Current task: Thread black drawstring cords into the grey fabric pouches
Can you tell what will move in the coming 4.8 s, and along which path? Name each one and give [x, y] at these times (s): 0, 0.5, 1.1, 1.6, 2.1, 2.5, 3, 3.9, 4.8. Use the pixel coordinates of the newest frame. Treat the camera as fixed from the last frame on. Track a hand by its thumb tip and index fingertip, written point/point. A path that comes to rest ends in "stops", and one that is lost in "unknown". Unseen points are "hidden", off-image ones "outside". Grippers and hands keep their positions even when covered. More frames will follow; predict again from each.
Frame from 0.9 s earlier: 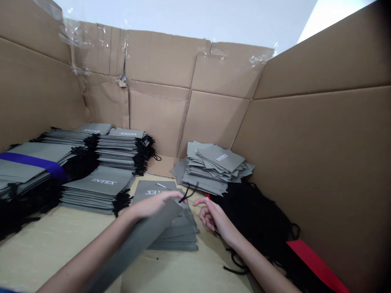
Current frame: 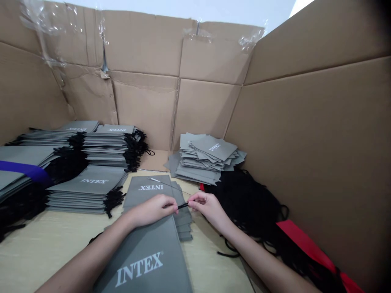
grey INTEX fabric pouch: [145, 259] [145, 258] [150, 262] [165, 256] [161, 263] [164, 258] [165, 252] [173, 255] [169, 261]
black drawstring cord: [183, 205] [185, 204] [188, 204] [185, 204] [186, 213] [181, 204] [188, 201] [189, 208] [185, 215]
left hand: [178, 207]/[178, 216] [177, 207]/[179, 215] [184, 214]/[180, 218] [184, 204]/[183, 212] [187, 215]/[185, 217] [185, 205]/[183, 214] [188, 200]/[182, 212] [189, 211]/[185, 207] [182, 221]/[185, 208]
right hand: [188, 203]/[189, 204] [193, 199]/[193, 203] [197, 195]/[196, 200] [183, 210]/[188, 217] [185, 203]/[190, 215] [185, 203]/[185, 209] [182, 209]/[181, 203] [194, 209]/[188, 213] [189, 220]/[186, 225]

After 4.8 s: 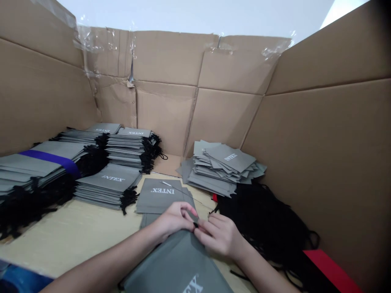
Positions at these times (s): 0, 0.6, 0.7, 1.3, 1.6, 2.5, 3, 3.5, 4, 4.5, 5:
grey INTEX fabric pouch: [178, 270] [185, 271] [186, 271] [185, 271] [184, 272] [186, 268] [187, 274] [184, 278] [182, 278] [179, 277] [175, 271]
black drawstring cord: [196, 225] [195, 211] [196, 211] [193, 214] [192, 213] [195, 208] [195, 213] [198, 221] [199, 221] [199, 222] [200, 225]
left hand: [193, 230]/[196, 217] [200, 218]/[196, 203] [201, 215]/[196, 202] [196, 218]/[195, 207] [193, 216]/[193, 206] [194, 210]/[194, 212] [194, 215]/[192, 221] [196, 223]/[195, 228] [198, 222]/[199, 226] [199, 226]/[194, 231] [199, 227]/[192, 229]
right hand: [201, 231]/[197, 235] [198, 211]/[199, 214] [199, 211]/[200, 214] [197, 213]/[197, 213] [195, 213]/[195, 215] [200, 208]/[201, 212] [199, 213]/[200, 216] [199, 218]/[200, 221] [201, 215]/[197, 225] [200, 219]/[203, 232] [202, 220]/[207, 232]

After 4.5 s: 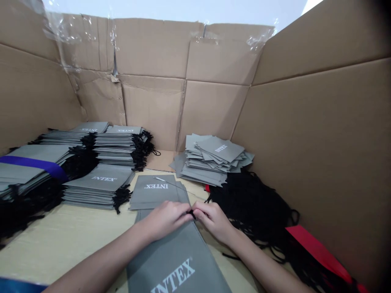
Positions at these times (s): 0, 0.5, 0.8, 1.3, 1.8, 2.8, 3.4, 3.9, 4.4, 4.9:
grey INTEX fabric pouch: [175, 265] [171, 260] [171, 261] [171, 260] [175, 257] [175, 263] [176, 257] [178, 250] [179, 250] [180, 253]
right hand: [193, 210]/[196, 221] [195, 210]/[200, 220] [195, 212]/[198, 219] [193, 206]/[200, 221] [200, 197]/[207, 212] [193, 202]/[197, 214] [195, 202]/[195, 212] [193, 204]/[201, 216] [194, 203]/[200, 216] [194, 199]/[206, 214]

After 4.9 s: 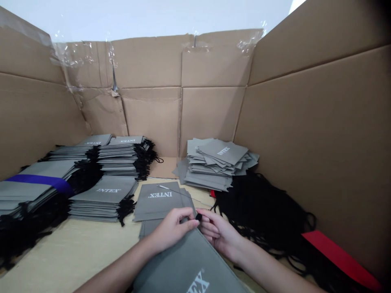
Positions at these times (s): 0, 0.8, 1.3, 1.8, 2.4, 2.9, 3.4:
grey INTEX fabric pouch: [186, 269] [176, 281] [172, 285] [181, 283] [188, 283] [190, 278] [184, 266]
black drawstring cord: [199, 217] [198, 225] [200, 228] [200, 221] [198, 220] [199, 221] [201, 218]
left hand: [200, 222]/[191, 228] [195, 224]/[188, 232] [196, 230]/[182, 236] [199, 221]/[199, 233] [198, 223]/[196, 229] [200, 224]/[190, 235] [200, 223]/[190, 234]
right hand: [198, 207]/[212, 223] [193, 231]/[191, 225] [196, 231]/[197, 233] [206, 207]/[198, 217] [201, 211]/[204, 232] [197, 213]/[212, 226] [198, 206]/[212, 221]

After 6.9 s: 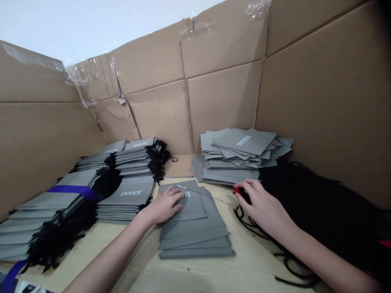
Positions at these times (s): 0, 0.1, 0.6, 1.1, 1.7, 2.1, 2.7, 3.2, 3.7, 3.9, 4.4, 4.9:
white-tipped wire threading tool: [205, 195] [205, 195] [206, 195] [203, 196] [192, 178] [188, 181] [188, 195] [207, 177] [205, 182] [201, 183] [197, 185] [196, 186]
black drawstring cord: [247, 228] [247, 228] [247, 228] [247, 228] [247, 228] [244, 247] [208, 207] [198, 192] [189, 191] [193, 206] [198, 212] [197, 211]
left hand: [181, 204]/[186, 193] [187, 206]/[190, 195] [186, 206]/[191, 197] [185, 207]/[193, 201] [214, 238]/[225, 228] [263, 273]/[242, 255] [180, 188]/[180, 193] [153, 178]/[151, 183] [119, 173]/[120, 175] [129, 172]/[133, 175] [159, 184]/[159, 180] [162, 183]/[162, 186]
right hand: [237, 194]/[235, 190] [233, 199]/[232, 193] [231, 202]/[234, 211] [231, 200]/[232, 208] [228, 190]/[231, 201] [225, 203]/[225, 216] [225, 200]/[229, 214] [242, 185]/[245, 197] [241, 185]/[243, 197] [239, 187]/[242, 198] [237, 189]/[239, 201] [236, 191]/[237, 203]

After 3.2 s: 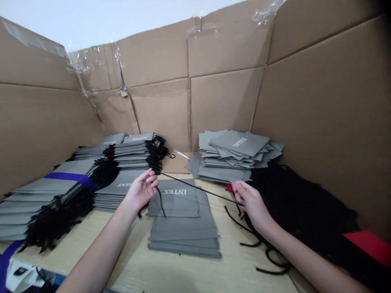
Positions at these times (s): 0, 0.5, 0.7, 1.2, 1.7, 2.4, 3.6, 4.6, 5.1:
white-tipped wire threading tool: [205, 170] [204, 175] [200, 176] [197, 177] [195, 179] [193, 182] [196, 185] [185, 198] [199, 215]
black drawstring cord: [194, 186] [185, 185] [188, 199] [192, 205] [191, 204] [192, 203] [192, 202] [227, 217] [208, 206]
left hand: [153, 170]/[150, 175] [120, 164]/[121, 165] [130, 163]/[134, 166] [158, 177]/[157, 173] [161, 176]/[160, 178] [159, 176]/[157, 182] [162, 176]/[164, 179] unknown
right hand: [235, 181]/[236, 192] [234, 182]/[235, 192] [232, 183]/[234, 193] [230, 185]/[231, 196] [230, 187]/[229, 197] [229, 189]/[228, 199] [232, 193]/[229, 197] [180, 203]/[179, 189] [211, 179]/[207, 178]

